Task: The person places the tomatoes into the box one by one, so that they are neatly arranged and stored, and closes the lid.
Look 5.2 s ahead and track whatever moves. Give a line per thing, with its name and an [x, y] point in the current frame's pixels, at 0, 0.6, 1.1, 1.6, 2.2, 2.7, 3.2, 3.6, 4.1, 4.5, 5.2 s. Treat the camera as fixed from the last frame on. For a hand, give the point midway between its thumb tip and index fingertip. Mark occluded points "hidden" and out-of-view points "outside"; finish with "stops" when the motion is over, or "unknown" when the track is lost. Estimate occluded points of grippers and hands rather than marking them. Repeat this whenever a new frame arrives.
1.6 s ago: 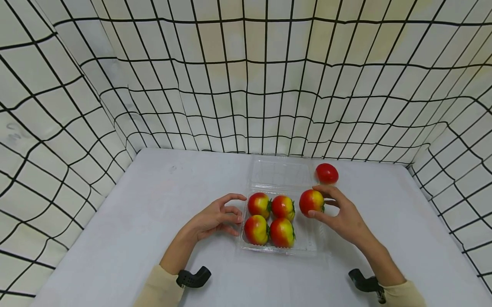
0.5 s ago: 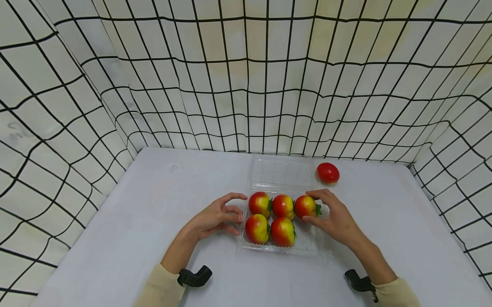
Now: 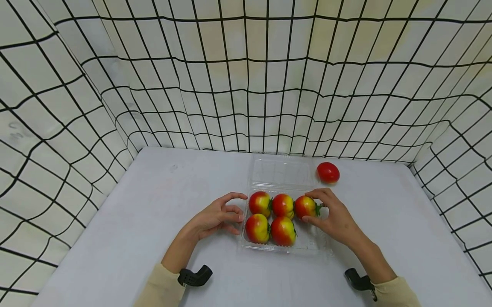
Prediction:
right hand: [293, 206] [303, 197] [314, 187] [318, 184] [321, 180] [320, 178] [319, 176] [318, 175] [319, 174] [322, 175] [323, 176]

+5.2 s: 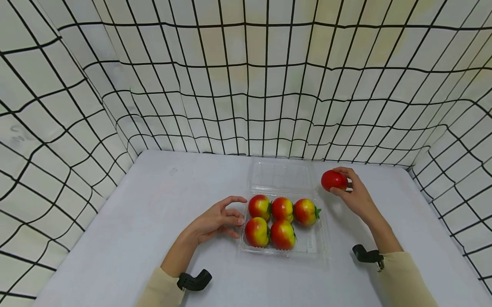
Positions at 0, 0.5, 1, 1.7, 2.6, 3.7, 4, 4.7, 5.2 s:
mostly red tomato: [334, 181] [332, 181] [331, 184] [329, 188] [324, 197] [318, 210] [315, 216] [313, 228] [312, 232]
right hand: [322, 180] [321, 179] [320, 179] [318, 182] [315, 191] [307, 203] [306, 210] [301, 222] [299, 227]

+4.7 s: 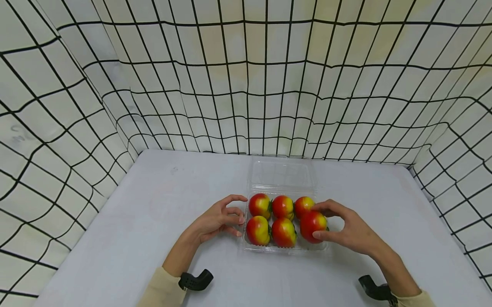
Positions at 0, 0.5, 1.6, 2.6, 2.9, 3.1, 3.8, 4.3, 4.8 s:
clear plastic box with hinged lid: [283, 207] [283, 207] [283, 207] [283, 207] [283, 207] [283, 207] [283, 207] [284, 201] [285, 196]
left hand: [237, 209] [237, 210] [237, 209] [235, 193] [237, 187] [237, 186] [238, 182] [238, 180] [238, 178]
right hand: [301, 221] [299, 225] [304, 215] [313, 189] [310, 186] [309, 186] [308, 185] [311, 184] [313, 177]

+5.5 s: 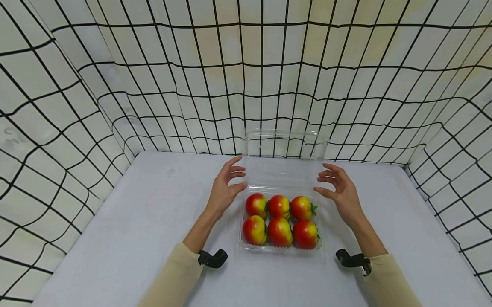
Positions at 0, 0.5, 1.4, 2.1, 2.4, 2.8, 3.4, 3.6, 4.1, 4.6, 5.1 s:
red and yellow tomato: [301, 208] [302, 207] [303, 201] [301, 194] [300, 190] [300, 185] stops
mostly red tomato: [305, 235] [305, 232] [308, 225] [305, 216] [304, 211] [303, 207] stops
left hand: [236, 170] [237, 170] [236, 159] [239, 165] [240, 173] [240, 184] [242, 192] [241, 193] [240, 195] [237, 194] [236, 202]
right hand: [310, 175] [315, 167] [320, 169] [319, 179] [318, 178] [315, 185] [310, 194] [309, 195] [310, 197] [309, 200] [309, 205]

